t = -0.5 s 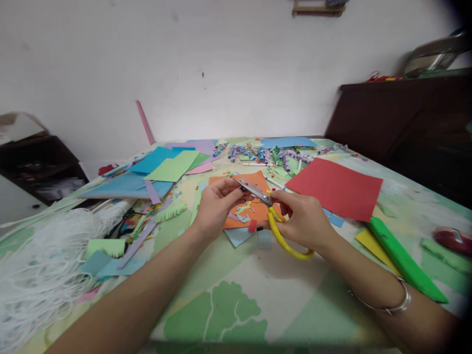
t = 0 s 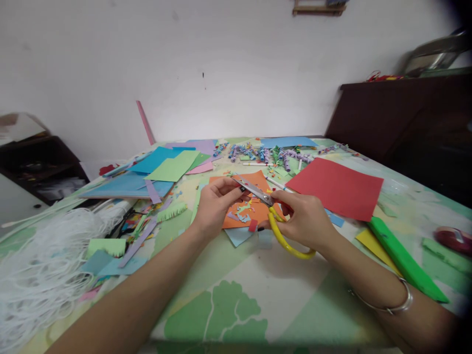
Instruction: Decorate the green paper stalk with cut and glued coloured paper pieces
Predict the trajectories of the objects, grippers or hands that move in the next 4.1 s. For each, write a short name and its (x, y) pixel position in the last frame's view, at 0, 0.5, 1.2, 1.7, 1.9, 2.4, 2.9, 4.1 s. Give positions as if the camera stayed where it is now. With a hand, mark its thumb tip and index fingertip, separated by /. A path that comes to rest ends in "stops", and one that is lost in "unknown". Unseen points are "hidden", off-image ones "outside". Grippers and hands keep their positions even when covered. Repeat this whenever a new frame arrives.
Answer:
scissors with yellow and red handles: (274, 207) (274, 208) (275, 207) (276, 203) (281, 198) (281, 198) (273, 207) (273, 208)
small red paper piece: (244, 186) (243, 184) (242, 185) (244, 184) (246, 187) (227, 174) (247, 189) (245, 190)
left hand: (248, 188)/(244, 186) (247, 189)/(243, 185) (246, 189)/(242, 185) (246, 189)/(242, 185) (245, 189)/(241, 186) (228, 173)/(223, 166) (248, 191)/(248, 187) (248, 193)/(249, 188)
right hand: (261, 218)/(269, 201) (262, 219)/(269, 201) (263, 219)/(269, 202) (265, 213)/(273, 201) (268, 208)/(277, 194) (265, 211)/(274, 195) (259, 224)/(266, 202) (262, 218)/(269, 202)

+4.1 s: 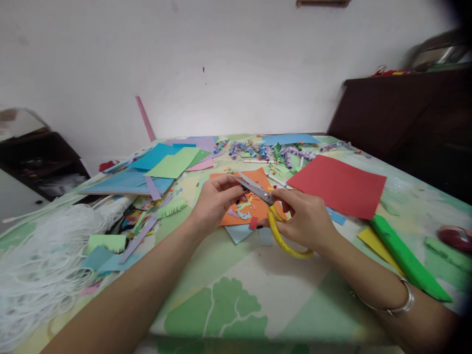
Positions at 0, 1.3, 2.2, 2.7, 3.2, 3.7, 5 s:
left hand: (249, 189)/(250, 185) (245, 189)/(244, 186) (248, 192)/(247, 188) (246, 191)/(244, 187) (247, 189)/(244, 185) (244, 188)/(242, 184) (240, 185)/(240, 183)

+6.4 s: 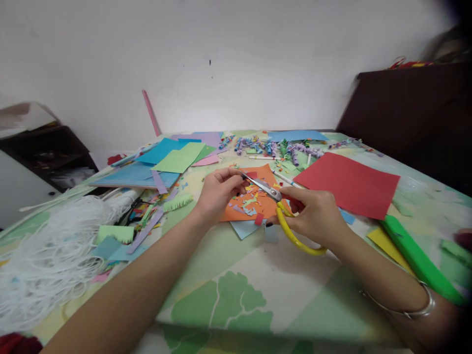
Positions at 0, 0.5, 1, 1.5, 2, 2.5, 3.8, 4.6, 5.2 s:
scissors with yellow and red handles: (282, 202) (281, 202) (279, 204) (279, 204) (279, 204) (281, 203) (279, 203) (298, 201) (306, 197)
small red paper piece: (251, 176) (250, 171) (248, 171) (250, 173) (250, 173) (250, 173) (241, 173) (255, 183) (271, 199)
left hand: (246, 180)/(247, 177) (251, 183)/(250, 180) (253, 181)/(253, 178) (251, 184)/(250, 181) (251, 184)/(249, 180) (247, 181)/(247, 177) (240, 176)/(241, 174) (255, 183)/(252, 181) (273, 199)/(260, 190)
right hand: (271, 212)/(276, 195) (266, 219)/(273, 203) (265, 222)/(276, 212) (264, 221)/(276, 212) (264, 220)/(276, 210) (265, 219)/(274, 206) (266, 217)/(283, 214) (301, 208)/(302, 204) (276, 201)/(265, 199)

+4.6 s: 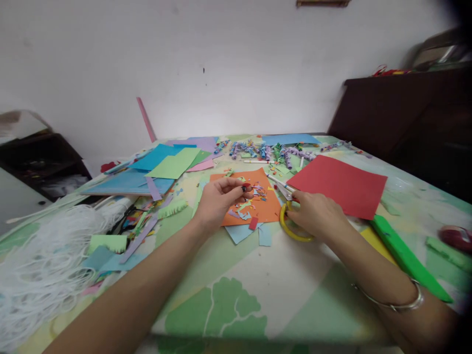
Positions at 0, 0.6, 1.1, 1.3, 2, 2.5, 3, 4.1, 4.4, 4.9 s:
small red paper piece: (248, 188) (263, 204) (270, 198) (271, 200) (271, 205) (265, 203) (277, 200) (269, 200) (265, 205) (265, 204)
decorated green paper stalk: hidden (224, 186) (224, 186) (224, 186) (224, 186) (224, 186) (214, 188) (275, 168) (266, 172) (272, 170)
left hand: (248, 187)/(245, 186) (265, 203)/(252, 195) (263, 202)/(264, 197) (264, 208)/(273, 199) (268, 206)/(273, 206) (262, 202)/(263, 203) (213, 190)/(205, 186) (271, 209)/(264, 204) (274, 215)/(266, 206) (274, 209)/(266, 207)
right hand: (294, 210)/(295, 207) (268, 205)/(257, 203) (273, 201)/(272, 203) (272, 202)/(272, 205) (273, 207)/(273, 208) (271, 206)/(271, 205) (274, 197)/(274, 199) (271, 202)/(273, 201) (269, 208)/(269, 206) (268, 208)/(271, 209)

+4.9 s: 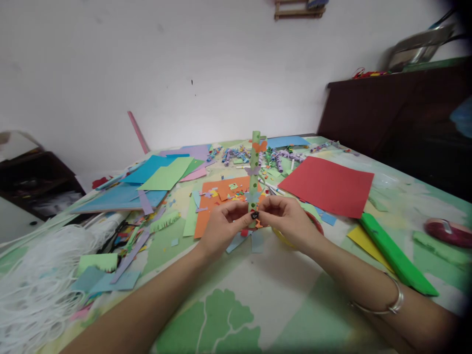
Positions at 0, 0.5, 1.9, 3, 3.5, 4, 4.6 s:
decorated green paper stalk: (254, 179) (248, 178) (244, 178) (221, 188) (218, 194) (216, 196) (221, 203)
left hand: (261, 217)/(254, 214) (254, 209)/(255, 207) (253, 212)/(251, 204) (247, 242)/(243, 229) (247, 240)/(239, 236) (253, 250)/(243, 241) (256, 254)/(249, 245)

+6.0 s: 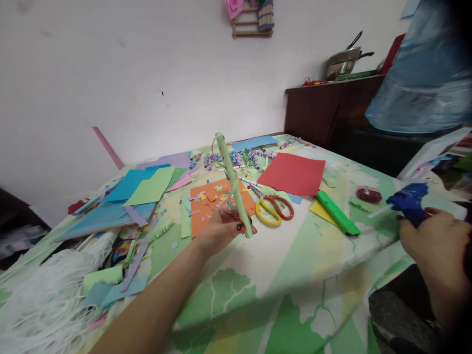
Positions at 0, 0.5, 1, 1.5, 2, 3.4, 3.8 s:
decorated green paper stalk: (235, 185) (240, 184) (241, 184) (244, 182) stops
blue hot glue gun: (409, 201) (397, 198) (396, 202) stops
left hand: (245, 228)/(248, 218) (245, 224)/(247, 215) (248, 224)/(249, 214) (254, 223)/(254, 213) (255, 223)/(252, 214) (256, 224)/(253, 215) (258, 231)/(256, 214)
right hand: (400, 213)/(433, 213) (395, 208)/(412, 206) (316, 220)/(316, 217) (262, 223)/(262, 226) (261, 223)/(262, 226) (261, 223)/(267, 223) (260, 224)/(267, 222)

